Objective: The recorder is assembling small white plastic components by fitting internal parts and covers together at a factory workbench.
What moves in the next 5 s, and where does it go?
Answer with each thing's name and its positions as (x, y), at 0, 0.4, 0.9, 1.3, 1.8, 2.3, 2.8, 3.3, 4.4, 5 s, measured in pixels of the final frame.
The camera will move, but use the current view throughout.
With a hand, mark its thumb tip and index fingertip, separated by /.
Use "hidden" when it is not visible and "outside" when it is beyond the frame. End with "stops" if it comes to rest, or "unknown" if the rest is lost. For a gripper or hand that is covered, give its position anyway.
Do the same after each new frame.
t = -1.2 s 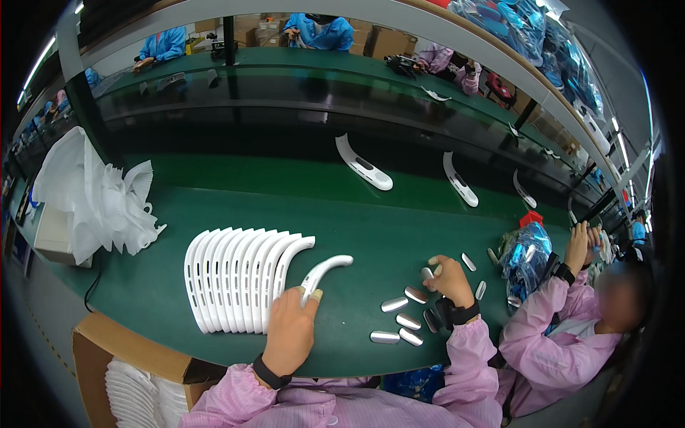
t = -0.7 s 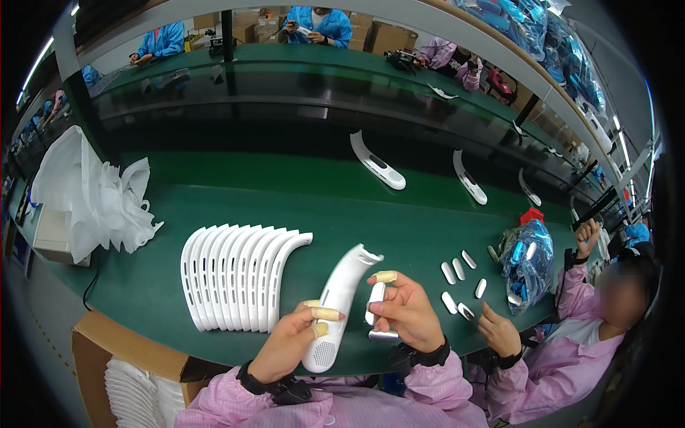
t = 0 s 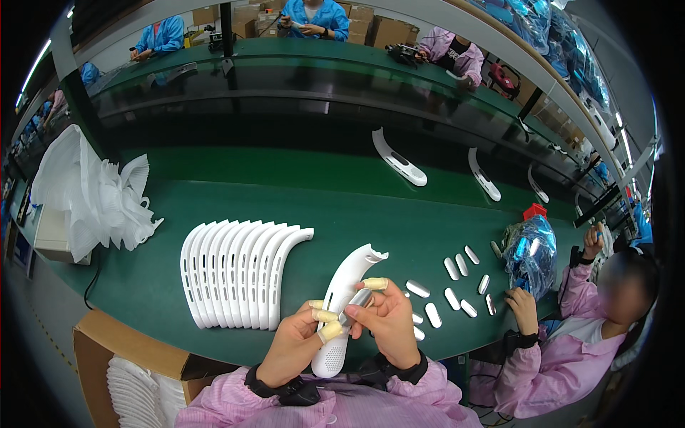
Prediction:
curved white plastic shell: (339, 305) (342, 304) (337, 304) (340, 308) (344, 313) (357, 309) (303, 240) (298, 192) (353, 161) (353, 161)
curved white plastic shell: (277, 269) (277, 269) (277, 269) (277, 269) (277, 269) (277, 269) (277, 269) (282, 255) (330, 290) (321, 285)
oval silver cover insert: (358, 304) (363, 303) (371, 309) (349, 318) (352, 322) (362, 326) (311, 238) (300, 191) (356, 159) (356, 159)
oval silver cover insert: (397, 298) (397, 298) (397, 298) (397, 298) (397, 298) (397, 298) (397, 298) hidden (377, 309) (349, 303)
left hand: (338, 330)/(343, 321) (336, 328)/(342, 320) (328, 321)/(333, 314) (321, 312)/(330, 309) (324, 316)/(329, 307) (342, 342)/(333, 302) (291, 281)/(289, 259) (293, 297)/(287, 272) (329, 324)/(340, 312) (329, 325)/(331, 315)
right hand: (350, 310)/(357, 286) (350, 310)/(363, 288) (357, 315)/(372, 288) (341, 328)/(341, 300) (343, 339)/(341, 310) (346, 325)/(348, 292) (336, 298)/(331, 291) (331, 208)/(320, 214) (378, 311)/(371, 301) (354, 299)/(353, 283)

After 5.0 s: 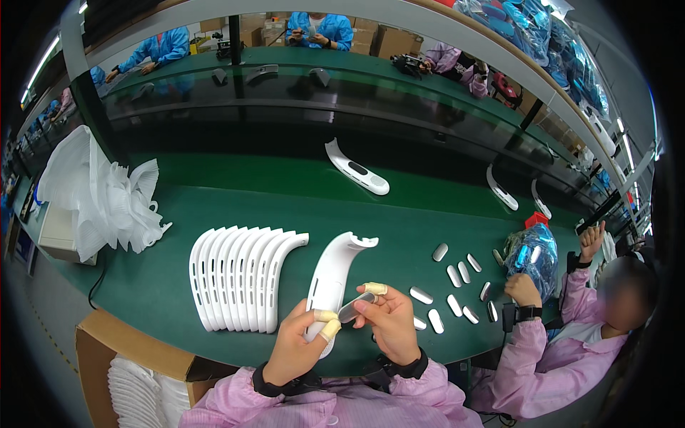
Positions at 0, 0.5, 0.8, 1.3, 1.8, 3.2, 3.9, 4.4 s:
curved white plastic shell: (329, 289) (329, 287) (325, 287) (336, 293) (342, 305) (319, 285) (345, 145) (345, 145)
curved white plastic shell: (273, 275) (273, 275) (273, 275) (273, 275) (273, 275) (273, 275) (273, 271) (292, 274)
curved white plastic shell: (262, 275) (262, 275) (262, 275) (262, 275) (262, 275) (262, 275) (262, 275) (275, 270)
left hand: (335, 329)/(337, 319) (336, 328)/(337, 318) (331, 328)/(333, 319) (325, 320)/(328, 318) (336, 324)/(329, 297) (325, 321)/(309, 276) (274, 296)/(258, 268) (291, 308)/(279, 277)
right hand: (360, 303)/(359, 289) (359, 306)/(362, 291) (358, 308)/(362, 293) (361, 306)/(356, 289) (347, 324)/(341, 301) (337, 332)/(329, 304) (368, 275)/(367, 263) (381, 341)/(385, 334)

